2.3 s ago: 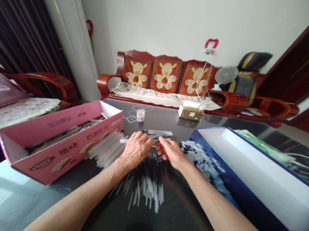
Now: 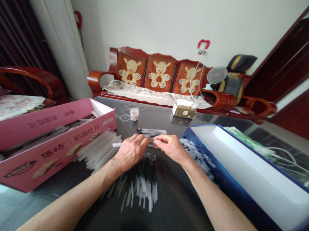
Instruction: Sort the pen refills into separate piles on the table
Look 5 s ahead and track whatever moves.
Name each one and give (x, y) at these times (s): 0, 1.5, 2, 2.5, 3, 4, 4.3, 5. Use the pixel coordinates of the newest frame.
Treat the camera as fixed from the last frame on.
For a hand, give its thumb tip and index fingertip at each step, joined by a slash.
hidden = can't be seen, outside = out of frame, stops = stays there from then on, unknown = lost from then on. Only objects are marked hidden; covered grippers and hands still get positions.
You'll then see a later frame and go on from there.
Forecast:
translucent pen barrel: (129, 144) (135, 125) (153, 131) (146, 141) (154, 146) hidden hidden hidden
left hand: (146, 143)/(148, 142) (134, 123)/(134, 122) (145, 133)/(145, 131) (147, 144)/(144, 145) (156, 144)/(157, 156) (118, 132)/(114, 135) (122, 130)/(116, 132) (129, 132)/(126, 135)
right hand: (155, 141)/(152, 141) (153, 172)/(159, 180) (167, 127)/(166, 128) (154, 135)/(153, 136) (172, 126)/(171, 127) (160, 136)/(158, 133) (179, 134)/(177, 136) (159, 148)/(158, 149)

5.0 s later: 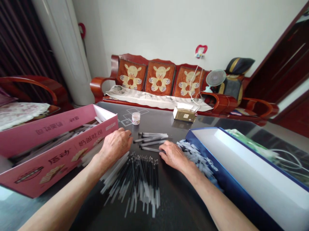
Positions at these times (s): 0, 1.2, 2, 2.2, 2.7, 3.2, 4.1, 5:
translucent pen barrel: hidden (132, 145) (131, 148) (131, 149) (131, 148) (131, 148) (131, 149) (126, 146)
left hand: (131, 137)/(128, 139) (151, 148)/(149, 148) (151, 148)/(147, 149) (151, 148)/(147, 149) (151, 149)/(147, 150) (151, 149)/(146, 150) (151, 148)/(146, 150) (150, 148)/(148, 146)
right hand: (161, 152)/(160, 153) (155, 143)/(153, 146) (155, 145)/(154, 143) (155, 143)/(153, 149) (155, 145)/(154, 148) (154, 146)/(154, 147) (172, 143)/(168, 141) (164, 144)/(162, 144)

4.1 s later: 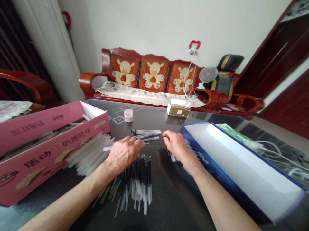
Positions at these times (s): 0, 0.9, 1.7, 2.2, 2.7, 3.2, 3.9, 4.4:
translucent pen barrel: (122, 146) (116, 144) (111, 140) (148, 140) (144, 141) (144, 147) hidden hidden
left hand: (143, 145)/(137, 147) (141, 144)/(140, 143) (133, 138)/(136, 134) (147, 154)/(156, 150) (144, 145)/(143, 144) (149, 146)/(142, 158) (112, 131)/(110, 135) (111, 137)/(107, 139)
right hand: (165, 138)/(161, 137) (156, 140)/(154, 141) (155, 169)/(155, 171) (160, 130)/(157, 133) (154, 134)/(153, 134) (149, 139)/(148, 140) (162, 130)/(161, 129) (184, 136)/(181, 135)

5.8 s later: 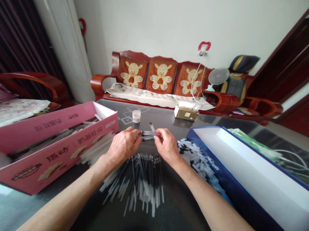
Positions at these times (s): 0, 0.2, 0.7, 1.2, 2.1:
translucent pen barrel: (130, 138) (137, 140) (135, 137) (126, 144) (127, 144)
clear pen cap with black tip: (153, 129) (158, 126) (154, 132) (151, 137) (150, 138)
left hand: (141, 137)/(141, 135) (152, 146)/(151, 129) (140, 138)/(145, 133) (146, 141)/(144, 139) (147, 142)/(143, 142)
right hand: (157, 137)/(155, 133) (152, 134)/(159, 122) (160, 128)/(157, 132) (151, 136)/(150, 138) (151, 140)/(150, 136)

